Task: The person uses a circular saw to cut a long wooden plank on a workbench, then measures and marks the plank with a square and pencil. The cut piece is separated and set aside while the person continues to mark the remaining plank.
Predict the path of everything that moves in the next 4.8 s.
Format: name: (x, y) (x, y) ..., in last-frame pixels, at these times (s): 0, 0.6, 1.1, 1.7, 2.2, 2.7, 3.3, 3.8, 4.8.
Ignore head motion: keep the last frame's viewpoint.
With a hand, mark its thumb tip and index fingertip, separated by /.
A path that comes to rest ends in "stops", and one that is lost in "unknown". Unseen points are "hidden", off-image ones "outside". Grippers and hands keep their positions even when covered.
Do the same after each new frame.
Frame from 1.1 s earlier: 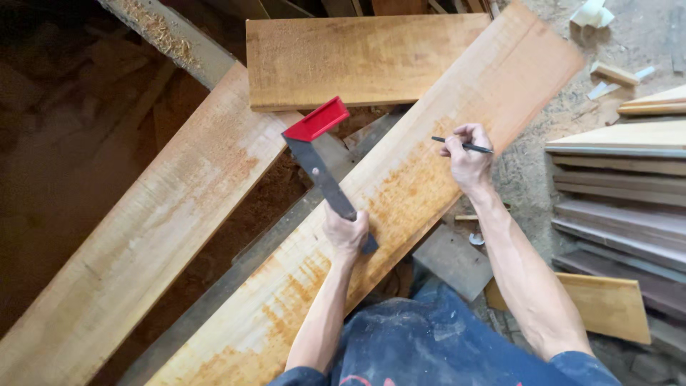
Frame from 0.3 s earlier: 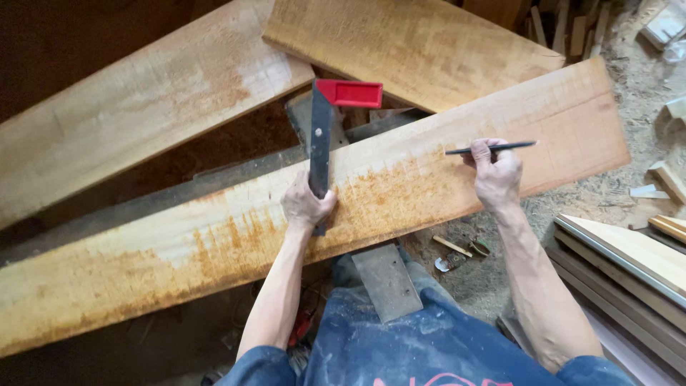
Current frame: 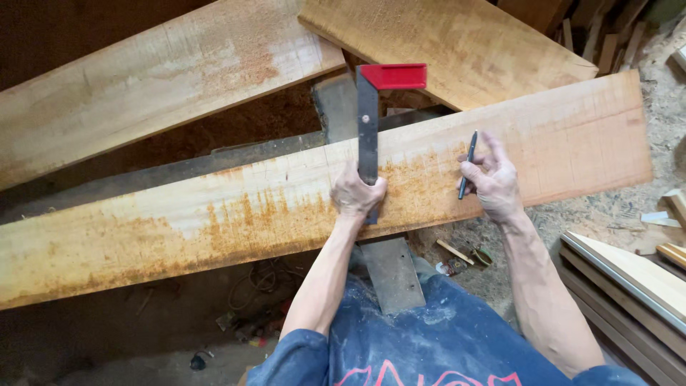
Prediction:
try square with red handle: (368, 127) (378, 125) (376, 125) (374, 118) (374, 125) (381, 164) (442, 205) (375, 185) (427, 188)
black pencil: (467, 165) (459, 146) (518, 151) (531, 145) (525, 208) (519, 263) hidden hidden (392, 235)
long pale plank with orange stains: (305, 200) (305, 200) (305, 200) (305, 200) (322, 201) (322, 235) (326, 234) (320, 218) (274, 212)
left hand: (373, 174)/(360, 165) (382, 178)/(368, 162) (381, 176)/(367, 164) (380, 176)/(367, 168) (381, 178)/(367, 168) (386, 212)/(373, 202) (378, 200)/(375, 200) (375, 148)/(379, 140) (332, 168)/(332, 151)
right hand: (468, 164)/(485, 135) (456, 137)/(450, 130) (506, 141)/(499, 135) (519, 140)/(509, 139) (524, 194)/(518, 192) (514, 233)/(509, 222) (588, 244)/(591, 237) (360, 236)/(374, 227) (401, 211)/(399, 217)

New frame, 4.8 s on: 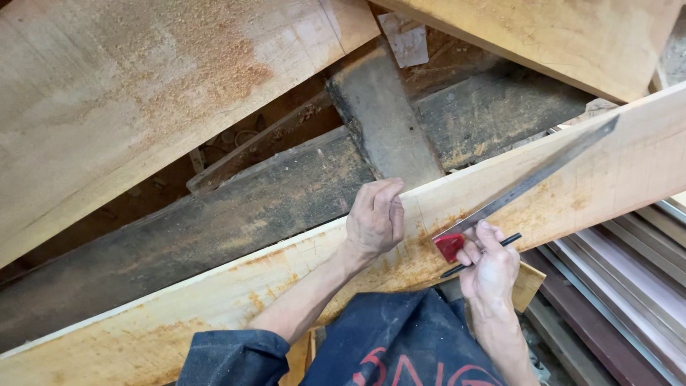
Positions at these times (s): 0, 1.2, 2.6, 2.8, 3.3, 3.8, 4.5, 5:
try square with red handle: (514, 191) (436, 237) outside outside outside outside outside outside
black pencil: (481, 256) hidden hidden outside outside outside outside outside
long pale plank with orange stains: (338, 273) outside outside outside outside outside hidden hidden
left hand: (395, 198)/(397, 183) (341, 285)/(332, 285) outside outside outside outside outside outside
right hand: (483, 224)/(482, 231) (403, 288)/(413, 259) outside outside outside outside outside outside

